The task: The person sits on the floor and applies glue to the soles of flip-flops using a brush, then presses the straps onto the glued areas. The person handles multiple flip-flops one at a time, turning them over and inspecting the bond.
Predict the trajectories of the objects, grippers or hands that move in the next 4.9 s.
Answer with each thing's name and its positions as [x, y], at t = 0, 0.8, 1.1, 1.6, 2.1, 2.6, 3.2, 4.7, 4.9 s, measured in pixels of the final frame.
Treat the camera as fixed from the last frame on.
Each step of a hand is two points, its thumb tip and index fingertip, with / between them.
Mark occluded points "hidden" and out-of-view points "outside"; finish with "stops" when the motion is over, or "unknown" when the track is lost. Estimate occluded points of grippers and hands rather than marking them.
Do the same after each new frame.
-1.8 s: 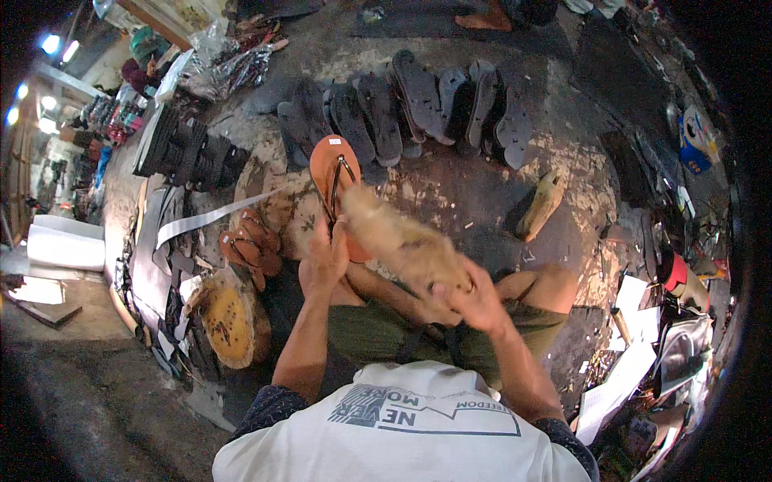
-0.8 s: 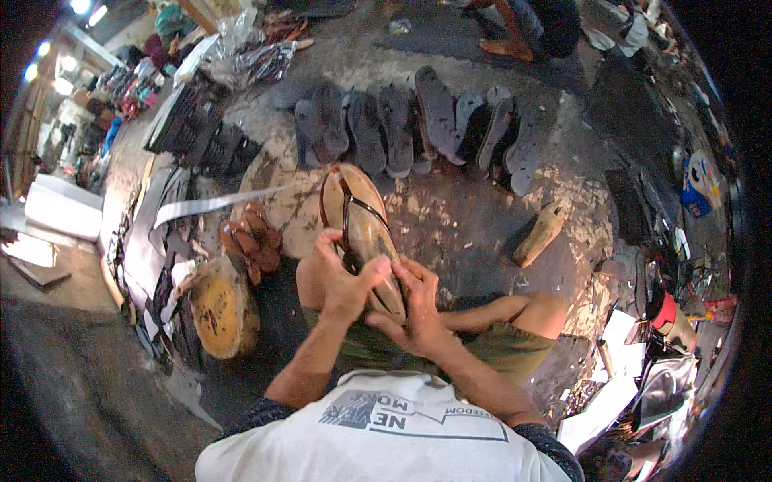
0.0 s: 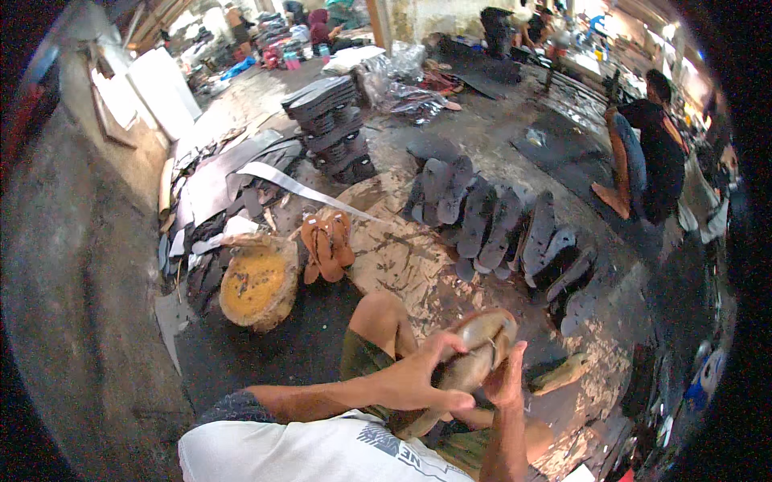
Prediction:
wooden shoe last with dark marks: [464, 361] [440, 384] [474, 367] [491, 329] [473, 323] [497, 305] [475, 323] [501, 334] [501, 334]
orange flip-flop with dark sole: [468, 349] [422, 361] [458, 352] [487, 310] [496, 290] [480, 273] [330, 237] [330, 256] [330, 256]
orange flip-flop with dark sole: [587, 298] [587, 298] [587, 298] [587, 298] [587, 298] [587, 298] [587, 298] [415, 378] [419, 368]
left hand: [464, 405]/[462, 346] [386, 379]/[402, 391] [452, 399]/[438, 310] [449, 302]/[477, 289] [466, 355]/[463, 304] [465, 330]/[454, 272] [336, 226]/[330, 221] [450, 362]/[456, 341] [454, 338]/[457, 305]
right hand: [518, 349]/[478, 339] [494, 342]/[461, 329] [492, 317]/[468, 319] [493, 374]/[468, 339] [481, 349]/[489, 333] [462, 345]/[503, 325] [480, 341]/[492, 337] [458, 371]/[464, 355] [465, 361]/[474, 344]

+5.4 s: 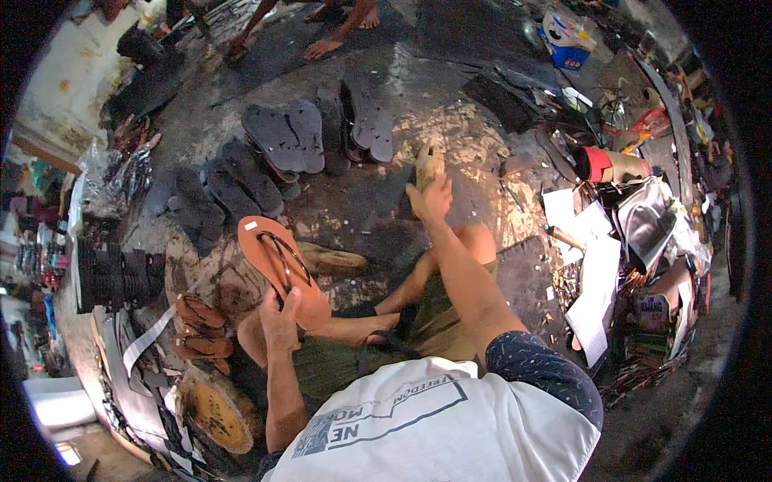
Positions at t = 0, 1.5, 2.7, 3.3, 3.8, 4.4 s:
wooden shoe last: [429, 171] [289, 296] [267, 319] [268, 281] [270, 258] [362, 208]
orange flip-flop with dark sole: [282, 271] [275, 291] [260, 270] [260, 247] [228, 291] [203, 335]
left hand: [299, 289]/[285, 270] [298, 307]/[244, 292] [225, 315]/[231, 269] [290, 299]/[258, 273] [204, 298]/[216, 262] [173, 334]/[172, 337]
right hand: [406, 185]/[431, 178] [283, 306]/[268, 271] [317, 312]/[285, 299] [299, 291]/[296, 261] [278, 296]/[281, 252] [383, 157]/[381, 165]

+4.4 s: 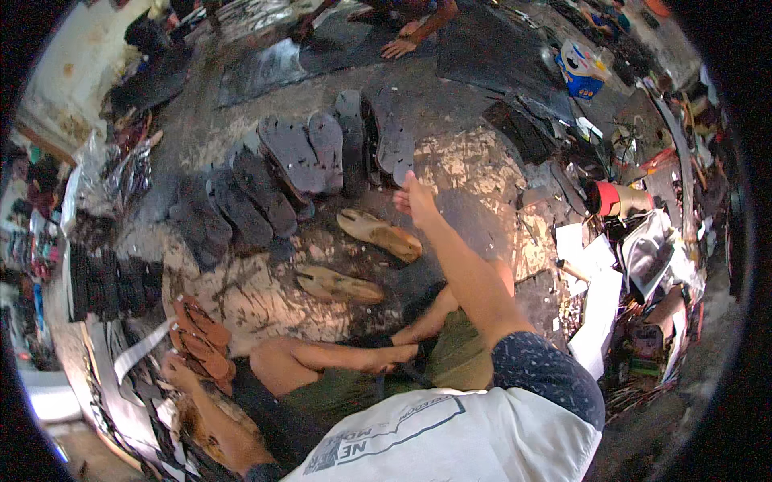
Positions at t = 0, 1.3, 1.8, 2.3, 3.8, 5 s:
wooden shoe last with dark marks: [340, 286] [340, 286] [340, 286] [322, 302] [322, 404] [274, 365]
orange flip-flop with dark sole: [199, 359] [196, 374] stops
orange flip-flop with dark sole: [394, 142] [364, 356] [345, 305] [246, 313] [329, 355] [259, 304]
left hand: [168, 358]/[166, 360] [342, 342]/[335, 331] [341, 335]/[288, 307] [248, 333]/[249, 327] [315, 408]/[287, 368] [317, 344]/[285, 310]
right hand: [396, 179]/[392, 187] [351, 333]/[342, 310] [342, 289]/[347, 270] [349, 306]/[345, 286] [361, 360]/[345, 375] [343, 336]/[319, 298]

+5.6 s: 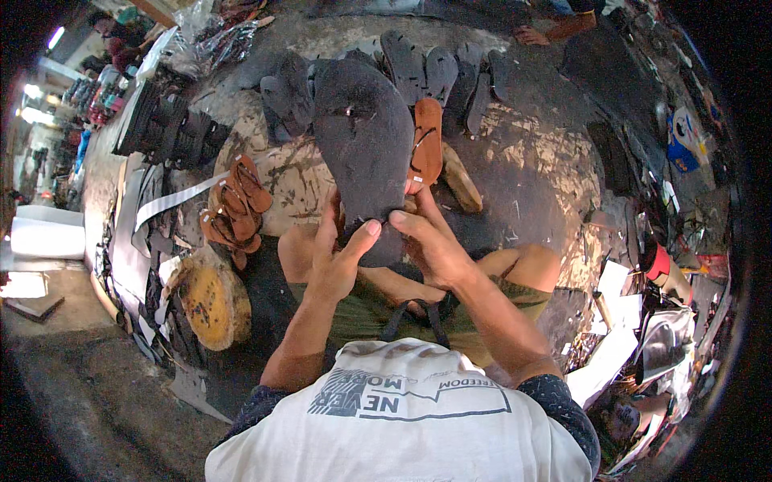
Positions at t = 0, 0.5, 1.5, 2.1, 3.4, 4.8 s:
wooden shoe last with dark marks: [332, 190] [332, 171] [399, 221] [399, 221] hidden [346, 198]
orange flip-flop with dark sole: [364, 157] [289, 180] [216, 243] stops
orange flip-flop with dark sole: [426, 142] [426, 142] [426, 142] [397, 164] [380, 198] [334, 171]
left hand: [384, 234]/[342, 182] [273, 177]/[303, 140] [260, 309]/[239, 298] [301, 181]/[335, 170] [394, 239]/[359, 195] [296, 178]/[287, 151]
right hand: [395, 212]/[393, 191] [367, 212]/[383, 178] [446, 151]/[466, 135] [419, 177]/[416, 161] [393, 187]/[401, 170] [363, 256]/[384, 211]

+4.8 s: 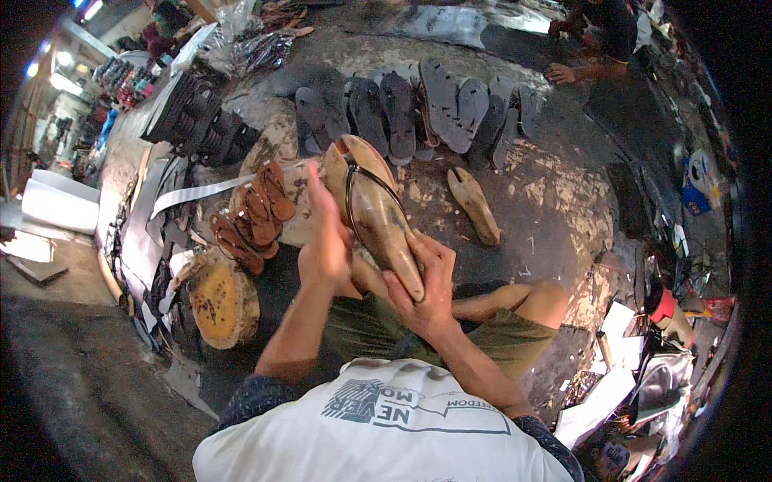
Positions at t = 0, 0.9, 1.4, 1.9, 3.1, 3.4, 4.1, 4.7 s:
wooden shoe last with dark marks: [376, 219] [366, 310] [399, 301] [403, 310] [387, 260] [383, 247] [397, 219] [405, 225]
orange flip-flop with dark sole: [372, 193] [401, 295] [377, 267] [369, 298] [403, 190] [398, 193] [248, 203] [256, 217]
left hand: [336, 194]/[327, 166] [340, 319]/[339, 269] [353, 291]/[372, 275] [345, 323]/[366, 326] [388, 233]/[382, 198] [413, 259]/[377, 209] [232, 189]/[230, 182] [280, 193]/[289, 195]
right hand: [388, 278]/[414, 237] [423, 320]/[417, 345] [438, 219]/[394, 232] [440, 219]/[390, 222] [412, 269]/[430, 220] [415, 250]/[424, 221] [406, 230]/[417, 219] [521, 171]/[515, 177]

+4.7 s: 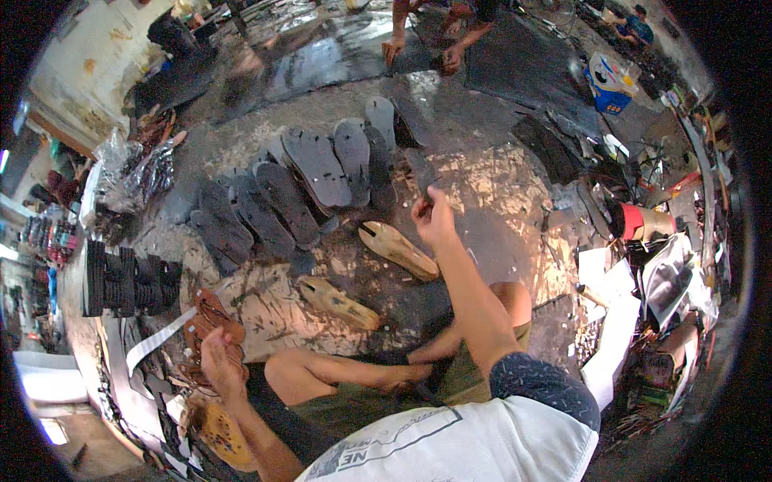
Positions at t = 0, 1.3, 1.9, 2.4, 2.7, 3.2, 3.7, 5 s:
wooden shoe last: [399, 249] [399, 249] [396, 244] [330, 338] [307, 365] [297, 360] [339, 369] [374, 405]
orange flip-flop with dark sole: [419, 178] [367, 401] [313, 334] [273, 302] [234, 343] [262, 351] [322, 358] [346, 381]
left hand: [216, 334]/[227, 328] [350, 379]/[332, 356] [332, 353]/[319, 337] [288, 340]/[270, 323] [169, 336]/[177, 287] [201, 339]/[202, 296] [348, 375]/[292, 356] [340, 419]/[333, 379]
right hand: [428, 190]/[425, 198] [365, 381]/[362, 352] [412, 261]/[422, 239] [362, 377]/[364, 343] [356, 403]/[349, 363] [343, 397]/[342, 360] [325, 360]/[309, 327] [365, 326]/[338, 335]

